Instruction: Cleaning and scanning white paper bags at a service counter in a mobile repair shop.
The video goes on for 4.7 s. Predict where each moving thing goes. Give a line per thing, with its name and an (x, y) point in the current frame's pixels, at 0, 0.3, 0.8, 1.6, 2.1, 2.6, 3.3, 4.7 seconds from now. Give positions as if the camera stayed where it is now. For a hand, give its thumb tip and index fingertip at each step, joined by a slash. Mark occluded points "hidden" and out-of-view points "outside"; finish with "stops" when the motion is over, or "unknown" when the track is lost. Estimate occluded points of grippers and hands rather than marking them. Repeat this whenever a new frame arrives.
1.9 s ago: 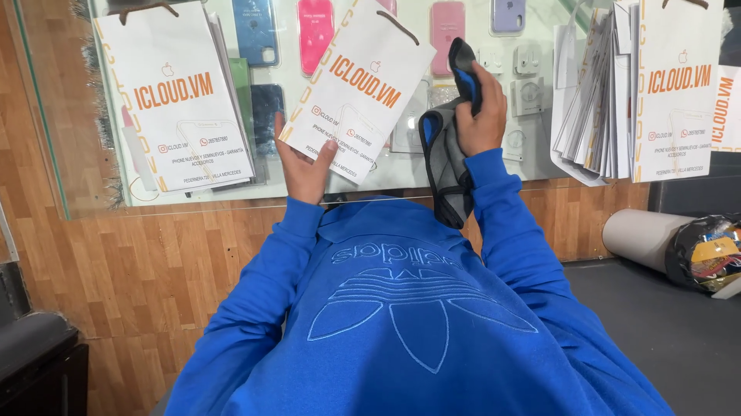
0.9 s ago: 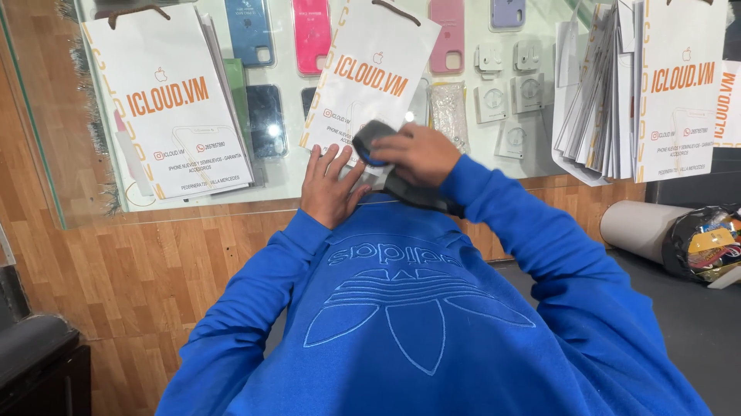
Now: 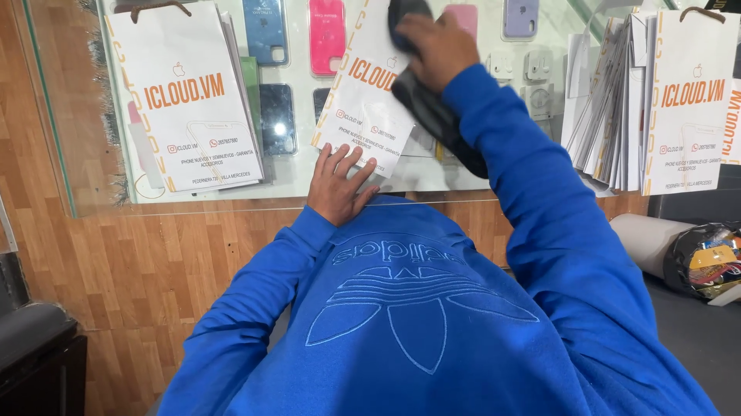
gray and blue cleaning cloth: (426, 98) (377, 147) (399, 92) (399, 160) (422, 158) (396, 180) (449, 183) (455, 173)
left hand: (379, 187)/(373, 165) (379, 186)/(369, 168) (379, 187)/(372, 164) (378, 188)/(378, 159) (340, 117)/(355, 107) (333, 109)/(354, 105) (368, 133)/(378, 122) (345, 171)/(319, 156)
right hand: (412, 57)/(398, 29) (369, 137)/(341, 129) (377, 59)/(358, 32) (394, 152)/(371, 130) (421, 139)/(400, 124) (345, 165)/(331, 160) (462, 162)/(457, 134) (460, 154)/(450, 123)

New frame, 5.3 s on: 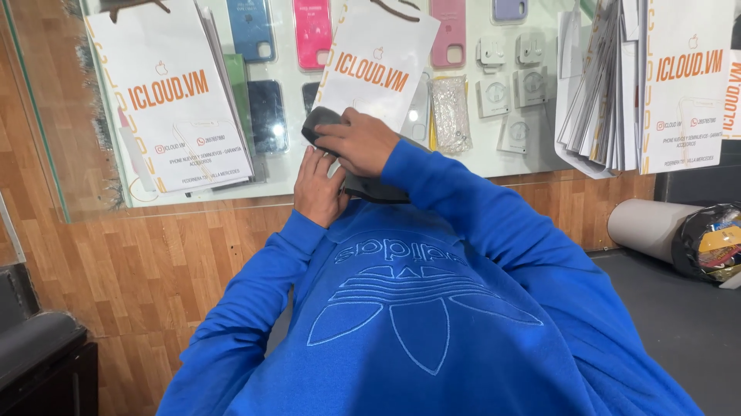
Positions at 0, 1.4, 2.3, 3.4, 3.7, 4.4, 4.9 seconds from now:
white ICLOUD.VM paper bag: (368, 84) (367, 87) (365, 82) (182, 100) (180, 93) (163, 101) (163, 101)
white ICLOUD.VM paper bag: (688, 79) (688, 79) (688, 79) (688, 79) (688, 79) (715, 88) (685, 94)
gray and blue cleaning cloth: (353, 168) (442, 126) (435, 144) (439, 143) (446, 137) (458, 132) (458, 132)
left hand: (346, 184)/(346, 168) (354, 167)/(347, 158) (305, 123)/(292, 111) (142, 156)/(131, 158) (137, 156)/(124, 157) (366, 149)/(363, 136) (366, 149)/(365, 141)
right hand: (342, 155)/(321, 142) (450, 93)/(438, 60) (409, 112)/(436, 72) (425, 99)/(441, 71) (430, 99)/(445, 68) (706, 144)/(722, 138) (715, 158)/(713, 159)

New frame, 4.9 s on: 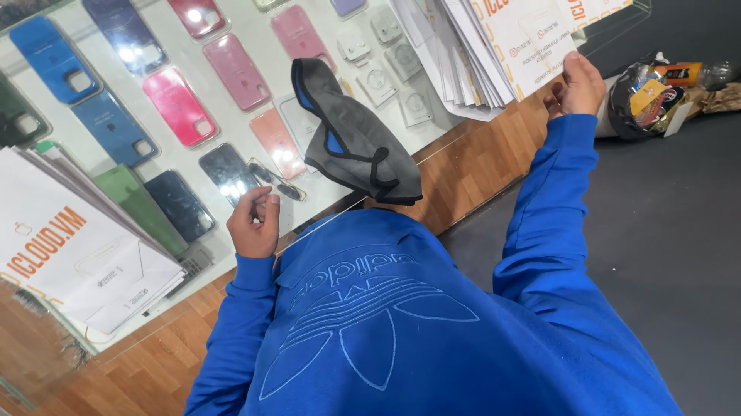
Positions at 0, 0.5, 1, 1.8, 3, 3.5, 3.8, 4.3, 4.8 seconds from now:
white ICLOUD.VM paper bag: (521, 14) outside (286, 72) (194, 149) (208, 141) (205, 143) (197, 150) (232, 163) (226, 169)
gray and blue cleaning cloth: (353, 139) (353, 139) (345, 142) (332, 146) (286, 202) (272, 192) (262, 158) (297, 186) (254, 169)
left hand: (275, 196)/(271, 189) (271, 198)/(270, 193) (258, 208)/(240, 170) (195, 211)/(188, 198) (316, 223)/(297, 203) (316, 225)/(295, 204) (314, 229)/(292, 205) (294, 222)/(291, 211) (294, 229)/(293, 214)
right hand: (573, 56)/(575, 55) (622, 39)/(624, 40) (370, 103)/(379, 93) (329, 120)/(308, 93) (282, 205)/(258, 210) (254, 210)/(228, 215) (237, 138)/(202, 120) (277, 183)/(259, 168) (213, 140)/(183, 123)

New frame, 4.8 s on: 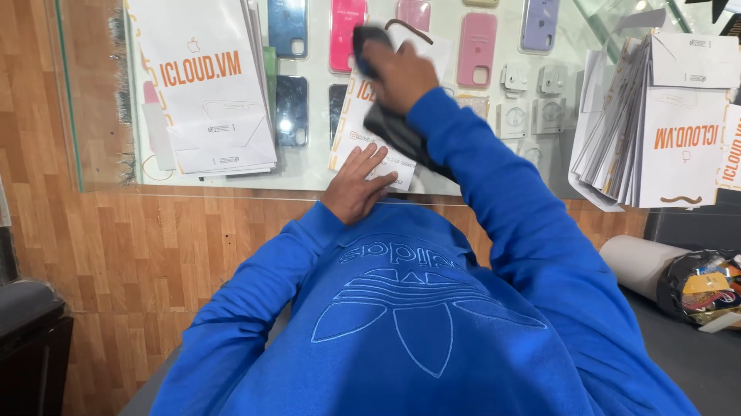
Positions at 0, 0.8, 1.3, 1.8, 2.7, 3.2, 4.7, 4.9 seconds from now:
white ICLOUD.VM paper bag: (382, 104) (391, 101) (390, 109) (395, 124) (407, 89) (404, 87) (407, 85) (398, 90)
gray and blue cleaning cloth: (391, 119) (405, 168) (430, 166) (478, 157) (475, 158) (420, 189) (402, 150) (410, 122)
left hand: (388, 189)/(397, 176) (389, 190)/(394, 177) (395, 193)/(396, 167) (395, 201)/(393, 190) (353, 156)/(335, 139) (398, 195)/(398, 171) (403, 170)/(398, 160) (401, 170)/(406, 156)
right hand: (380, 74)/(369, 45) (402, 145)/(383, 120) (427, 149)/(409, 122) (495, 126)/(507, 97) (483, 133)/(483, 103) (416, 177)/(404, 168) (381, 120)/(362, 107) (400, 69)/(384, 43)

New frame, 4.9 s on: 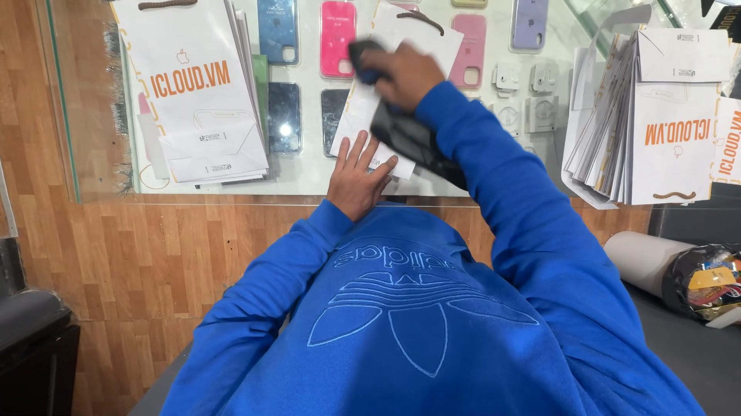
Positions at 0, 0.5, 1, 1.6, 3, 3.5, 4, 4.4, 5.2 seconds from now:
white ICLOUD.VM paper bag: (386, 92) (398, 88) (395, 91) (395, 94) (406, 131) (389, 102) (391, 115) (391, 115) (409, 101)
gray and blue cleaning cloth: (399, 125) (401, 152) (412, 148) (451, 128) (489, 149) (488, 147) (485, 153) (483, 149) (424, 180)
left hand: (391, 173)/(395, 159) (392, 174)/(387, 168) (392, 175)/(396, 157) (392, 176)/(396, 159) (400, 207)/(415, 178) (328, 137)/(325, 117) (342, 163)/(299, 137) (369, 183)/(370, 167) (394, 186)/(393, 160)
right hand: (387, 72)/(370, 46) (388, 122)/(367, 97) (401, 126)/(384, 107) (448, 97)/(439, 73) (517, 112)/(522, 94) (514, 111)/(521, 91) (512, 112)/(519, 90) (499, 112)/(507, 83) (430, 144)/(416, 123)

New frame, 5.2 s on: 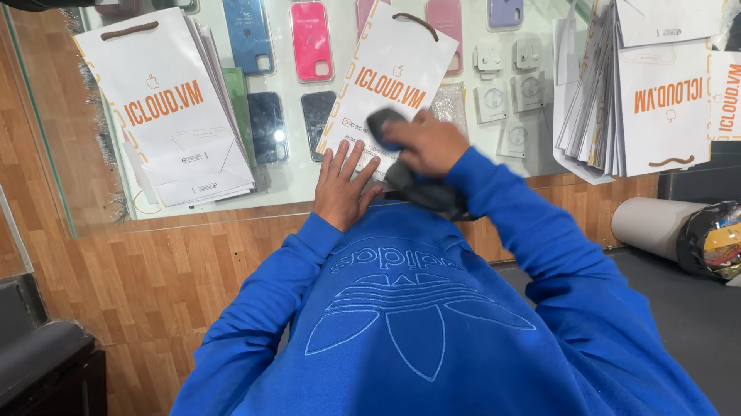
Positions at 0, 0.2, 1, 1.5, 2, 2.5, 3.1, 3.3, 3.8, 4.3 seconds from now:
white ICLOUD.VM paper bag: (386, 97) (383, 93) (378, 94) (381, 95) (382, 96) (380, 102) (373, 144) (328, 113) (142, 108) (157, 107)
gray and blue cleaning cloth: (411, 176) (442, 128) (408, 107) (428, 149) (399, 180) (449, 170) (465, 166) stops
left hand: (382, 185)/(377, 159) (380, 186)/(377, 164) (380, 187)/(379, 163) (382, 188)/(380, 160) (381, 188)/(381, 160) (381, 196)/(375, 166) (342, 205)/(346, 200) (269, 178)/(261, 188) (185, 189)/(192, 190) (190, 186)/(196, 197)
right hand: (412, 139)/(396, 119) (433, 84)/(420, 63) (386, 72)/(370, 42) (425, 108)/(406, 91) (397, 167)/(378, 151) (464, 138)/(454, 110) (474, 132)/(473, 107) stops

